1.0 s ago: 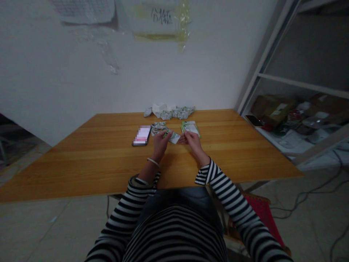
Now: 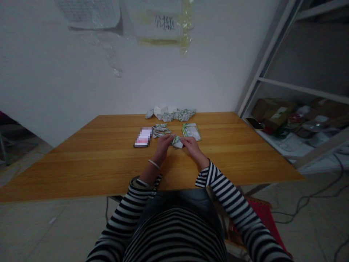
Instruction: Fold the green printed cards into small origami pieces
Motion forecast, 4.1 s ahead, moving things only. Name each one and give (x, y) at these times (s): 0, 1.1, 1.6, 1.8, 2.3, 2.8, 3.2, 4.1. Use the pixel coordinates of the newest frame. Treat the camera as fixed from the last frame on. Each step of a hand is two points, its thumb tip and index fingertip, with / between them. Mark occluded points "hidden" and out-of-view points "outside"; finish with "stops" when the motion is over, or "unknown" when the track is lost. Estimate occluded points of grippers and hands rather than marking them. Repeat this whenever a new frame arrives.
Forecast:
left hand: (176, 135)/(176, 141) (181, 143)/(177, 147) (180, 139)/(176, 145) (178, 137)/(176, 143) (175, 135)/(176, 140) unknown
right hand: (180, 137)/(180, 146) (182, 138)/(184, 146) (180, 138)/(181, 143) (178, 139)/(180, 142) (182, 141)/(181, 142) (179, 145)/(176, 142) (179, 140)/(179, 141) (182, 137)/(182, 141)

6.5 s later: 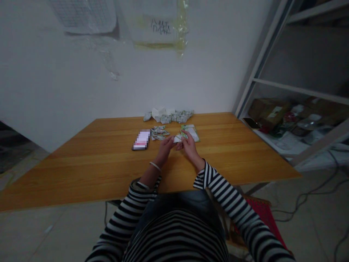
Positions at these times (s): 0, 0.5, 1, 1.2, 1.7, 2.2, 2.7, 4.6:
green and white printed card: (179, 138) (178, 144) (179, 140) (179, 140) (175, 141) (181, 142) (178, 140) (173, 141)
left hand: (176, 138)/(178, 139) (178, 142)/(177, 146) (175, 138)/(174, 137) (177, 139)/(176, 136) (171, 138)/(170, 136) (177, 140)/(176, 136) (177, 140)/(175, 139) (174, 142)/(174, 139)
right hand: (181, 136)/(180, 130) (179, 143)/(177, 137) (179, 141)/(180, 133) (181, 140)/(180, 134) (178, 139)/(176, 134) (181, 139)/(180, 138) (180, 141)/(180, 139) (174, 144)/(175, 138)

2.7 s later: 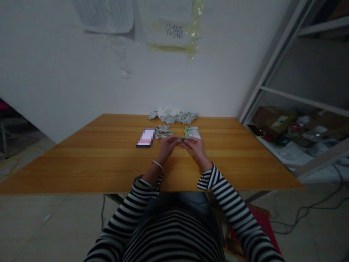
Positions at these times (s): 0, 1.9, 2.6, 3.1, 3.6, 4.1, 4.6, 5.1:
right hand: (184, 141)/(184, 140) (178, 144)/(179, 138) unknown

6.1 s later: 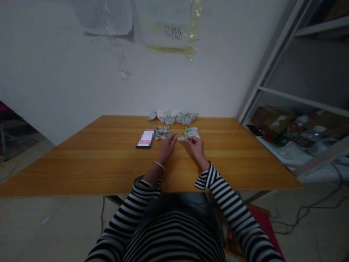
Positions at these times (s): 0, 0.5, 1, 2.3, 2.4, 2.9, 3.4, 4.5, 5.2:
green and white printed card: (183, 139) (184, 141) (183, 138) (178, 137) (177, 137) (178, 137) (176, 139) (184, 142) (181, 142)
left hand: (178, 137)/(179, 136) (180, 139)/(183, 142) (183, 142)/(184, 139) (179, 139)/(181, 144) stops
right hand: (185, 140)/(184, 140) (187, 141)/(186, 138) (183, 141)/(183, 136) (180, 144)/(176, 138) (180, 144)/(177, 138) (180, 144)/(177, 137) (177, 145)/(177, 134) (186, 142)/(182, 137) (182, 143)/(183, 137)

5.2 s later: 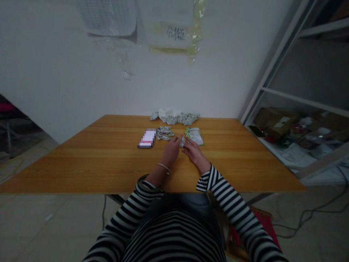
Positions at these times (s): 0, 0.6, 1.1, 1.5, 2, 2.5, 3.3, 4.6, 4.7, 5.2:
green and white printed card: (183, 142) (182, 142) (183, 142) (183, 142) (184, 143) (179, 148) (184, 141) (183, 142) (184, 141) (183, 145)
left hand: (178, 144)/(183, 134) (179, 139)/(182, 134) (183, 142)/(183, 142) (183, 142)/(182, 143) (180, 141)/(182, 140) (181, 142)/(179, 143) (183, 142)/(183, 140) stops
right hand: (184, 143)/(184, 138) (183, 145)/(185, 137) (184, 141)/(186, 142) (184, 142)/(186, 144) (185, 141)/(187, 139) (180, 145)/(182, 146) (187, 142)/(185, 139) (186, 139)/(186, 141) (186, 139)/(185, 138) (183, 142)/(185, 137)

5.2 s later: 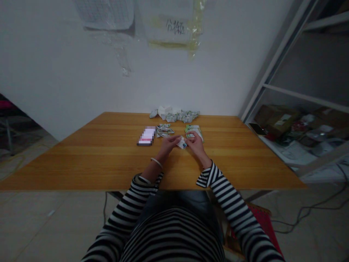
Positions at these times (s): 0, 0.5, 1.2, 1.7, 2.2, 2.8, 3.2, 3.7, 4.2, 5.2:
green and white printed card: (182, 143) (179, 144) (181, 145) (181, 143) (181, 144) (179, 143) (180, 143) (180, 144) (180, 144) (174, 141)
left hand: (181, 139)/(181, 138) (178, 138)/(178, 140) (181, 139)/(180, 140) (178, 137)/(180, 141) (179, 141)/(181, 140) (177, 138)/(176, 140) (178, 138)/(177, 140) (178, 138)/(177, 141) (180, 138)/(178, 141) (174, 134)/(174, 143)
right hand: (183, 139)/(185, 135) (188, 135)/(185, 142) (179, 143)/(183, 148) (179, 142)/(180, 146) (180, 141)/(181, 146) (182, 138)/(183, 146) (184, 137)/(183, 146) (183, 139)/(183, 147) (180, 142)/(183, 148) (175, 145)/(175, 136)

